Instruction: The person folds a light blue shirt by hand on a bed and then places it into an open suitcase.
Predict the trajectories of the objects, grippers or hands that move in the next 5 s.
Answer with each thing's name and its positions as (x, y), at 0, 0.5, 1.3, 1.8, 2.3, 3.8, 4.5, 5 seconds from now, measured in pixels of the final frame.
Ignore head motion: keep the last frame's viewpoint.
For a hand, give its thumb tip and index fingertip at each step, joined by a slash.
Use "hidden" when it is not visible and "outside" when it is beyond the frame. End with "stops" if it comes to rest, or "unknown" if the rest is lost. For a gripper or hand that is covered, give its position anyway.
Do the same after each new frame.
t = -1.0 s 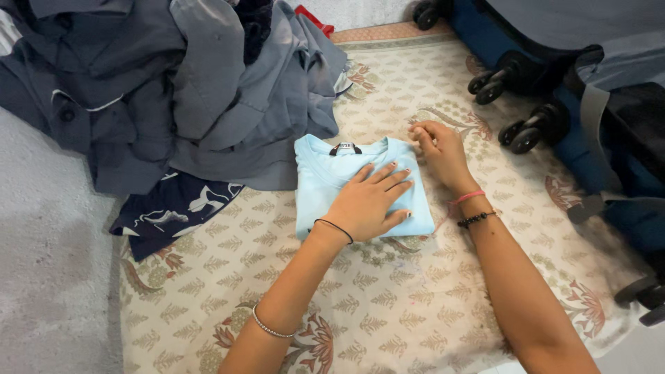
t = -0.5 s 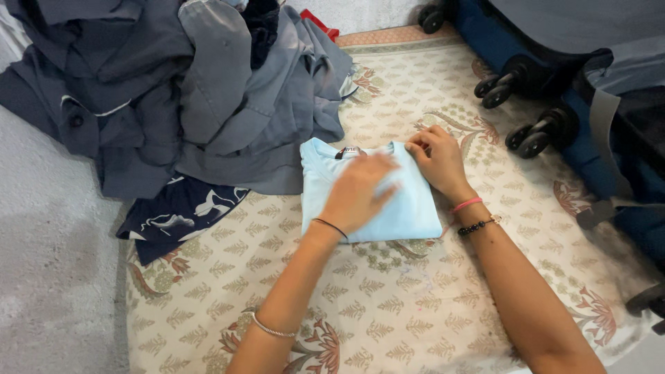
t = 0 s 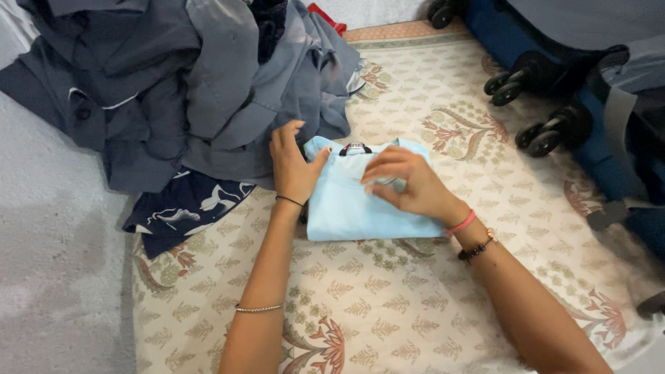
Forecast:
left hand: (325, 151)/(302, 125) (329, 154)/(316, 141) (303, 132)/(302, 151) (316, 137)/(307, 150) (315, 135)/(301, 140) (327, 178)/(309, 152) (317, 182)/(306, 191) (317, 176)/(302, 168)
right hand: (372, 193)/(364, 182) (362, 210)/(356, 200) (363, 206)/(357, 199) (338, 251)/(320, 219) (350, 218)/(336, 196) (400, 151)/(409, 128) (415, 164)/(434, 187) (417, 166)/(415, 181)

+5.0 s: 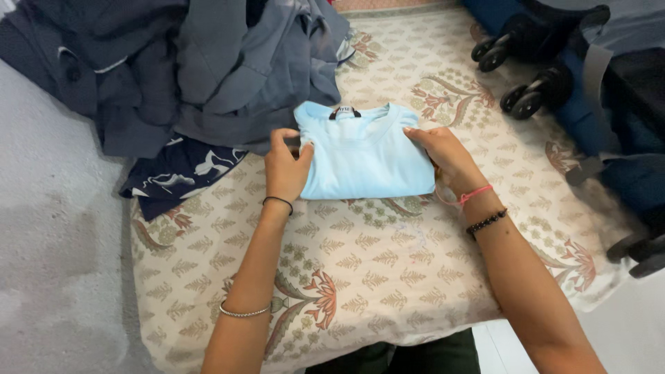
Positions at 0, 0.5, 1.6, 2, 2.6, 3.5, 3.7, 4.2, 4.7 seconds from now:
light blue shirt: (365, 154) (365, 151) outside outside outside outside outside outside outside
left hand: (310, 142)/(296, 135) (306, 146)/(298, 133) (617, 93)/(620, 44) outside outside (661, 166)/(646, 127) (664, 162)/(642, 126) outside (481, 87)/(479, 32)
right hand: (408, 131)/(405, 147) (412, 134)/(425, 113) outside outside outside (661, 123)/(652, 104) (660, 125)/(649, 109) outside (485, 92)/(489, 34)

